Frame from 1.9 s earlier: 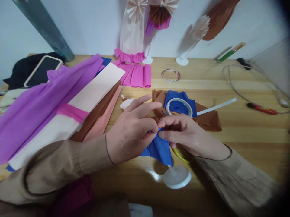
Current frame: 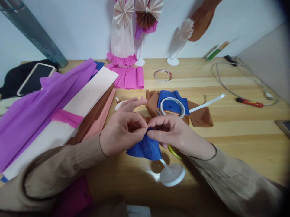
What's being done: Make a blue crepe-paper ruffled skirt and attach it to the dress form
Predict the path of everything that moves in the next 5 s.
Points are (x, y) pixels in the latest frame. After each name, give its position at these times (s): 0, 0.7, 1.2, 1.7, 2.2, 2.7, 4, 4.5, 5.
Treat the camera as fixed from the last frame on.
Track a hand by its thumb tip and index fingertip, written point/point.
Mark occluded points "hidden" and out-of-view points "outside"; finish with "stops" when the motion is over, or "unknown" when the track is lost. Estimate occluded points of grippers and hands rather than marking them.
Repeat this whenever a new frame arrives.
small dress form with brown and blue crepe-paper skirt: (146, 140) (145, 138) (147, 138) (149, 139) (150, 142) (148, 140) (152, 137) (147, 136) (146, 138)
left hand: (143, 126)/(145, 133) (137, 125)/(139, 131) (141, 123)/(138, 126) (140, 127)/(146, 129) (145, 127)/(152, 130) (137, 126)/(150, 127) (143, 134)/(146, 138) unknown
right hand: (144, 136)/(148, 137) (146, 133)/(148, 135) (151, 131)/(143, 131) (147, 128)/(146, 133) (147, 134)/(145, 134) (147, 130)/(145, 133) (148, 128)/(144, 132) (150, 128)/(140, 123) (147, 132)/(140, 129)

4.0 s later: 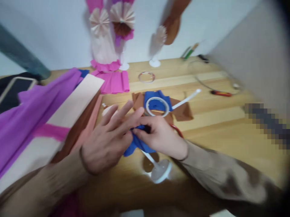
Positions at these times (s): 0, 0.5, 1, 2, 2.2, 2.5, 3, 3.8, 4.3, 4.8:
small dress form with brown and blue crepe-paper skirt: (137, 139) (134, 138) (133, 141) (134, 142) (133, 140) (134, 141) (130, 140) (135, 141) stops
right hand: (134, 130)/(131, 135) (135, 130)/(127, 126) (133, 134)/(128, 132) (134, 133)/(127, 131) (134, 132)/(130, 132) (134, 132)/(128, 130) (134, 134)/(127, 133) (135, 132)/(135, 136) (136, 137)/(137, 140) (138, 135)/(137, 138)

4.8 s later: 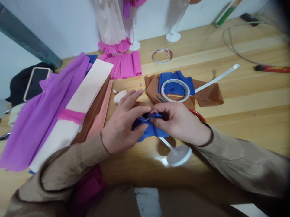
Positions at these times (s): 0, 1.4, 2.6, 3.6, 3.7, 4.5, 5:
left hand: (143, 122)/(150, 112) (145, 119)/(148, 121) (148, 119)/(141, 116) (144, 119)/(140, 120) (144, 119)/(139, 120) (145, 120)/(141, 121) (145, 119)/(139, 120)
right hand: (152, 119)/(151, 123) (148, 115)/(151, 119) (144, 120)/(141, 123) (147, 115)/(150, 119) (150, 110)/(151, 117) (146, 118)/(150, 125) (148, 115)/(150, 123)

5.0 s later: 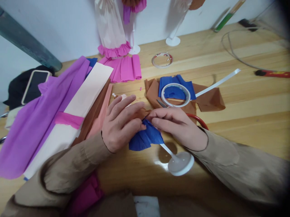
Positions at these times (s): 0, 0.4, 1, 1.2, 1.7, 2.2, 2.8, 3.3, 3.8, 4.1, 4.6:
left hand: (145, 125)/(139, 126) (145, 126)/(139, 127) (144, 126)/(138, 127) (143, 125)/(137, 127) (144, 125)/(137, 127) (144, 126)/(138, 127) (144, 126)/(138, 127) (142, 123)/(139, 127) (142, 125)/(140, 128) (145, 125)/(139, 126) (143, 123)/(141, 120)
right hand: (148, 122)/(151, 129) (148, 124)/(152, 129) (145, 122)/(151, 126) (144, 123)/(153, 128) (143, 125)/(151, 130) (143, 126)/(147, 129) (143, 125)/(147, 127) (145, 127)/(147, 129) (146, 126)/(151, 130) (149, 123)/(152, 126) (151, 117)/(154, 122)

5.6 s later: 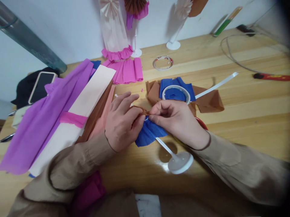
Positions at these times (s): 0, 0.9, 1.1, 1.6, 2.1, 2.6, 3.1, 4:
left hand: (142, 115)/(143, 114) (143, 130)/(144, 135) (147, 135)/(149, 137) (148, 133)/(150, 134) (147, 133)/(148, 134) (147, 132)/(147, 134) (145, 131)/(147, 131) unknown
right hand: (146, 118)/(154, 117) (148, 119)/(153, 114) (147, 119)/(152, 115) (150, 120)/(153, 115) (153, 119)/(152, 118) (151, 116)/(152, 114) (151, 117)/(153, 120) (159, 114)/(154, 109)

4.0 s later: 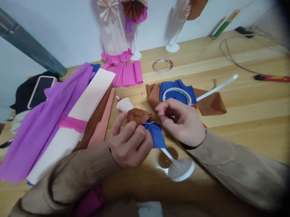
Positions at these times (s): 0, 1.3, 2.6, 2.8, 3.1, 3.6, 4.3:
small dress form with brown and blue crepe-paper skirt: hidden (136, 134) (126, 141) (124, 141) (126, 140) (129, 143) (130, 141)
right hand: (160, 118)/(155, 113) (144, 162)/(152, 166) (127, 125)/(126, 121) (128, 124)/(127, 120) (133, 126)/(132, 123) (139, 131)/(134, 130) (146, 134)/(137, 125)

